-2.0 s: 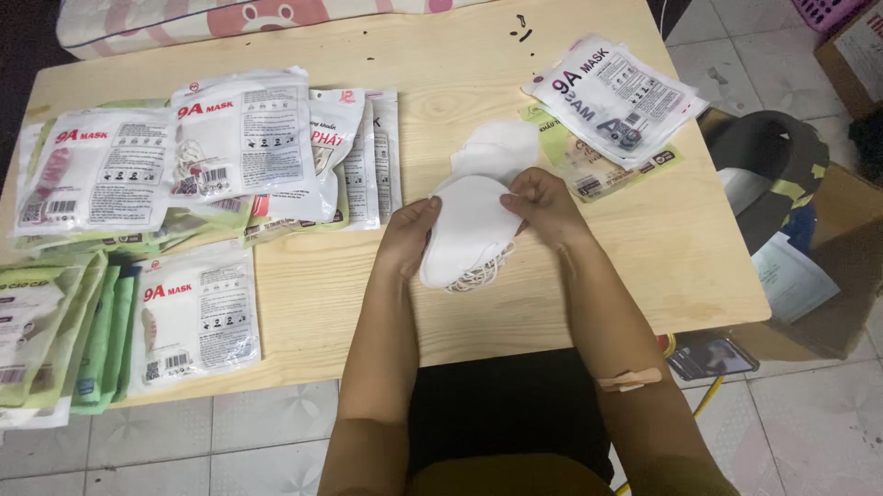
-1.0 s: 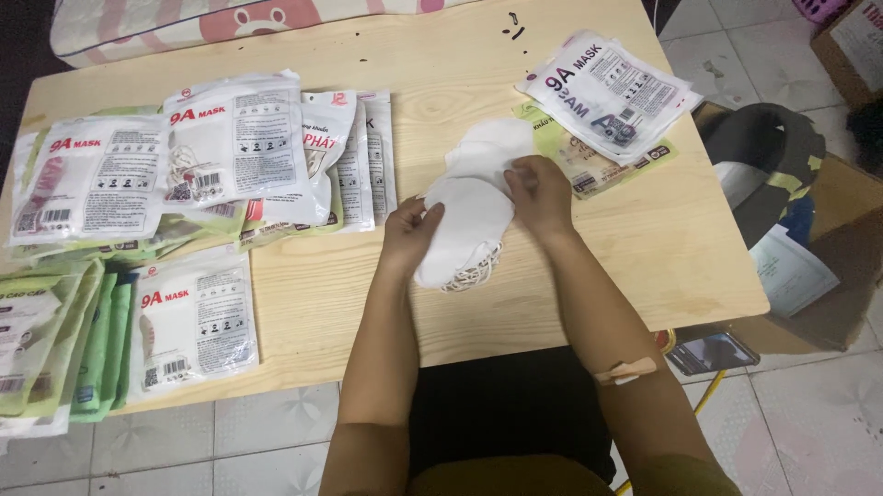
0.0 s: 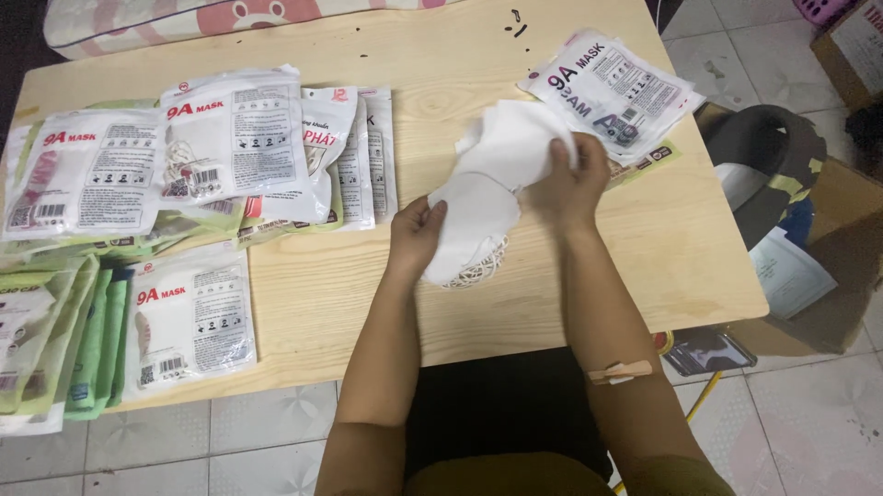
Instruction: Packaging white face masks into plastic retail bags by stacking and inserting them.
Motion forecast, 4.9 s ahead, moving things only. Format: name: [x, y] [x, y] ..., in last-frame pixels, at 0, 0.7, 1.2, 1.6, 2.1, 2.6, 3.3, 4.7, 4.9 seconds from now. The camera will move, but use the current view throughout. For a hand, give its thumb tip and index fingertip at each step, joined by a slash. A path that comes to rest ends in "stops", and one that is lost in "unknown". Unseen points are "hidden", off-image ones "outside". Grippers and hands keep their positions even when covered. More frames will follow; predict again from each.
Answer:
stack of white face masks: [469, 227] [466, 229] [462, 227] [463, 229] [456, 219] [441, 212] [453, 214] [464, 215] [464, 215]
white folded face mask: [517, 142] [479, 203] [472, 202] [486, 203] hidden hidden hidden hidden hidden
left hand: [439, 206]/[444, 205] [430, 191]/[443, 193] [434, 196]/[444, 193] [433, 196]/[444, 191] [416, 192]/[425, 189] [400, 194]/[405, 188] [410, 191]/[416, 180] [419, 188]/[431, 187] [421, 186]/[433, 186]
right hand: [554, 145]/[561, 141] [504, 176]/[508, 169] [497, 180]/[504, 174] [515, 177]/[527, 168] [533, 158]/[529, 158] [505, 174]/[538, 137] [509, 165]/[551, 124] [495, 179]/[503, 165] [498, 178]/[504, 167]

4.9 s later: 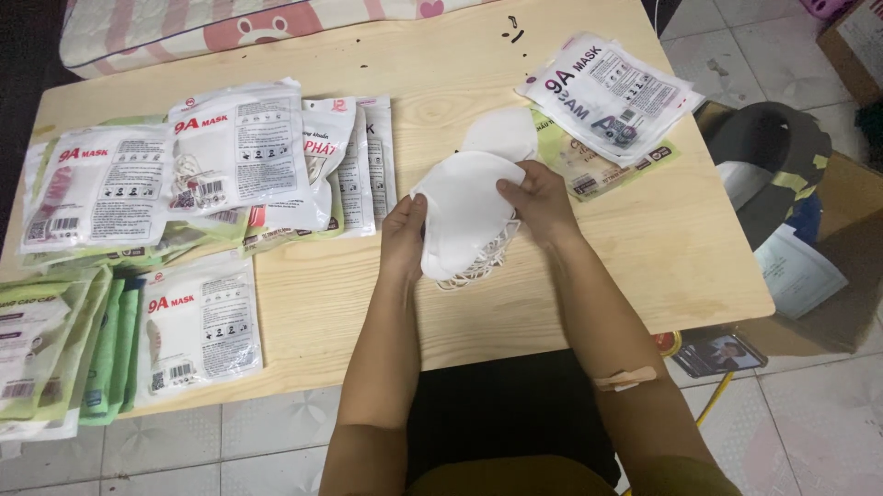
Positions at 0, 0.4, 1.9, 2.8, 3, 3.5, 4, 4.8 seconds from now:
stack of white face masks: [465, 220] [458, 228] [460, 221] [471, 234] [463, 237] [454, 217] [434, 208] [466, 228]
white folded face mask: [502, 135] [502, 135] [502, 135] [533, 125] [473, 210] hidden hidden hidden
left hand: [421, 193]/[434, 193] [418, 196]/[431, 200] [432, 206]/[423, 190] [446, 220]/[453, 205] [436, 197]/[453, 206] [416, 200]/[425, 190] [401, 192]/[403, 180] [431, 202]/[438, 198]
right hand: [498, 183]/[504, 172] [523, 162]/[531, 152] [506, 172]/[502, 172] [547, 159]/[548, 156] [505, 218]/[506, 218] [501, 237]/[497, 231] [473, 239]/[478, 231] [518, 161]/[547, 116]

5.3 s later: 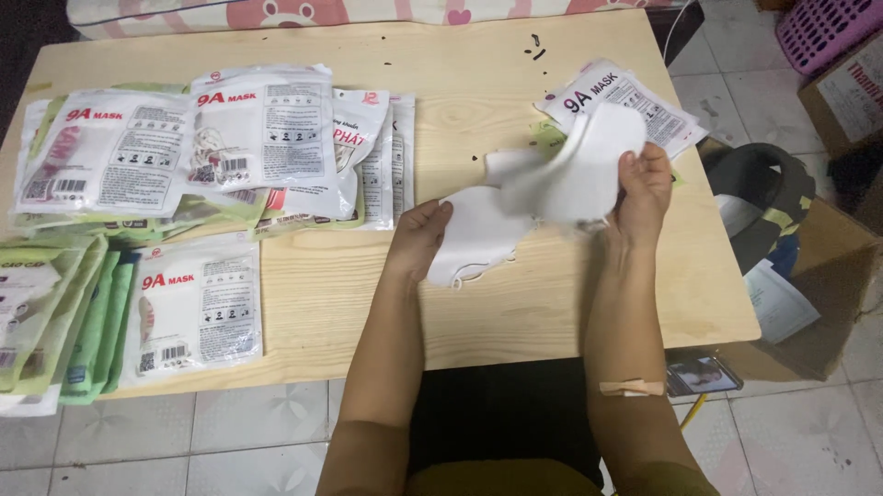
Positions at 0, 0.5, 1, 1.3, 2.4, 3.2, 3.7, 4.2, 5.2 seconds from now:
stack of white face masks: [475, 237] [485, 234] [482, 231] [481, 235] [481, 233] [441, 220] [461, 222] [467, 226] [475, 226]
white folded face mask: [585, 165] [496, 219] [498, 211] [495, 229] [506, 212] hidden hidden hidden hidden
white folded face mask: hidden hidden hidden hidden hidden [515, 183] [525, 175] [567, 190] [485, 216]
left hand: [444, 209]/[452, 213] [441, 212]/[453, 211] [443, 210]/[459, 210] [445, 208]/[459, 206] [446, 203]/[460, 198] [413, 194]/[422, 189] [427, 198]/[435, 188] [436, 203]/[446, 200] [440, 196]/[452, 194]
right hand: [630, 151]/[640, 154] [532, 195]/[541, 185] [542, 186]/[554, 179] [535, 194]/[542, 185] [560, 181]/[569, 178] [532, 187]/[559, 161] [549, 172]/[558, 166] [591, 171]/[604, 168] [523, 193]/[528, 187]

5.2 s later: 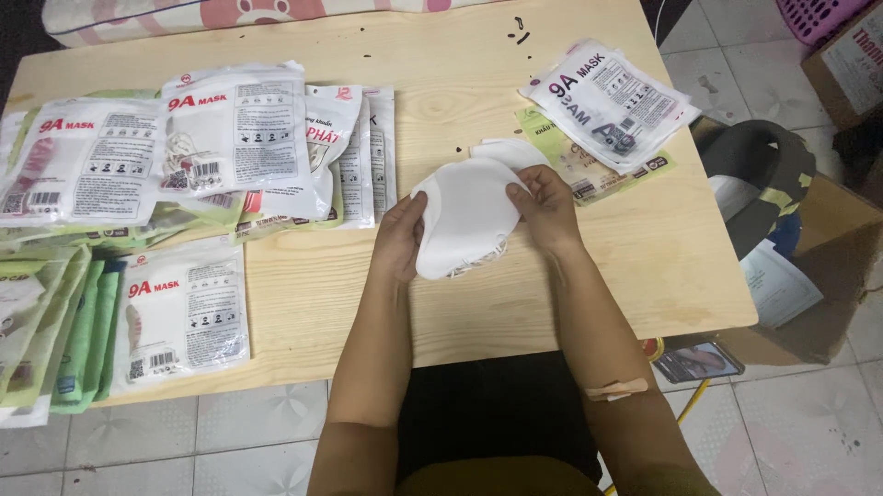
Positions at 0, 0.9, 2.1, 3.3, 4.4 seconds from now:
stack of white face masks: [462, 220] [432, 216] [444, 217] [463, 226] [454, 227]
white folded face mask: hidden [507, 175] [549, 162] [469, 216] hidden
left hand: [424, 191]/[436, 189] [400, 194]/[405, 180] [417, 203]/[422, 185] [427, 196]/[440, 200] [430, 207]/[434, 192]
right hand: [511, 184]/[517, 177] [547, 165]/[545, 155] [590, 153]/[598, 146] [513, 186]/[511, 179] [547, 157]/[556, 151]

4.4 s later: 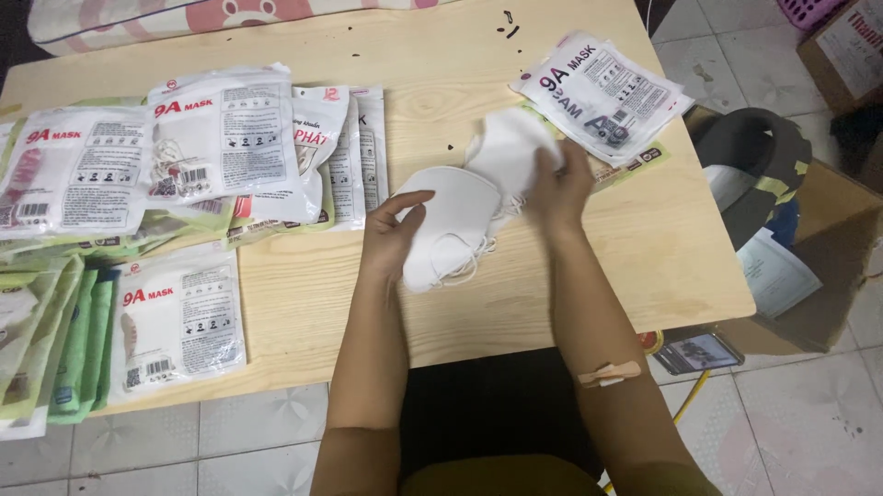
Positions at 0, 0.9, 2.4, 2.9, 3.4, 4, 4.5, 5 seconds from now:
white folded face mask: hidden hidden [503, 164] [503, 164] [497, 165] [518, 193] [464, 214] [493, 192]
left hand: [423, 206]/[426, 191] [411, 201]/[418, 199] [419, 193]/[431, 197] [411, 197]/[423, 196] [416, 200]/[426, 198] [418, 199]/[429, 199] [403, 193]/[430, 201] [410, 190]/[432, 195]
right hand: [540, 152]/[548, 146] [517, 168]/[541, 144] [470, 219]/[472, 178] [512, 182]/[538, 153] [520, 172]/[526, 165] [535, 176]/[547, 138] [477, 209]/[490, 170] [545, 166]/[544, 161]

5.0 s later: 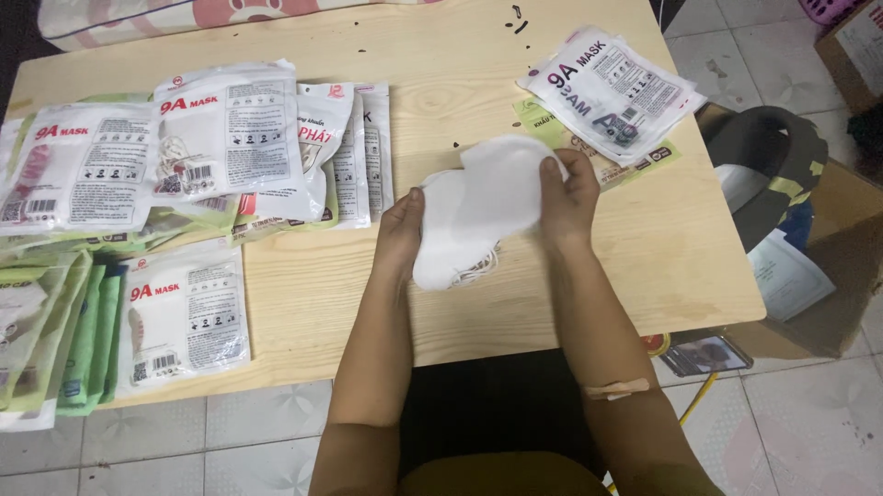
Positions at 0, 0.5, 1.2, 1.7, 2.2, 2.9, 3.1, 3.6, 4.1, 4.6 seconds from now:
stack of white face masks: [455, 234] [459, 228] [464, 248] [477, 251] [468, 244] [458, 227] [456, 226] [462, 238] [453, 233] [452, 231]
white folded face mask: hidden [509, 156] [521, 155] [509, 157] [499, 195] hidden hidden hidden hidden hidden
white folded face mask: hidden hidden hidden hidden hidden [509, 151] [508, 153] [513, 129] [458, 215] hidden
left hand: [416, 185]/[438, 190] [424, 198]/[425, 192] [442, 218]/[443, 204] [462, 219]/[462, 211] [438, 203]/[446, 196] [413, 190]/[426, 178] [414, 190]/[425, 181] [432, 199]/[444, 197] [414, 192]/[431, 192] [415, 197]/[417, 188]
right hand: [554, 161]/[552, 156] [519, 166]/[518, 160] [506, 210]/[494, 172] [536, 172]/[564, 137] [543, 175]/[543, 164] [526, 184]/[528, 164] [531, 185]/[531, 169] [559, 157]/[562, 153] [496, 206]/[497, 207] [506, 189]/[497, 181]

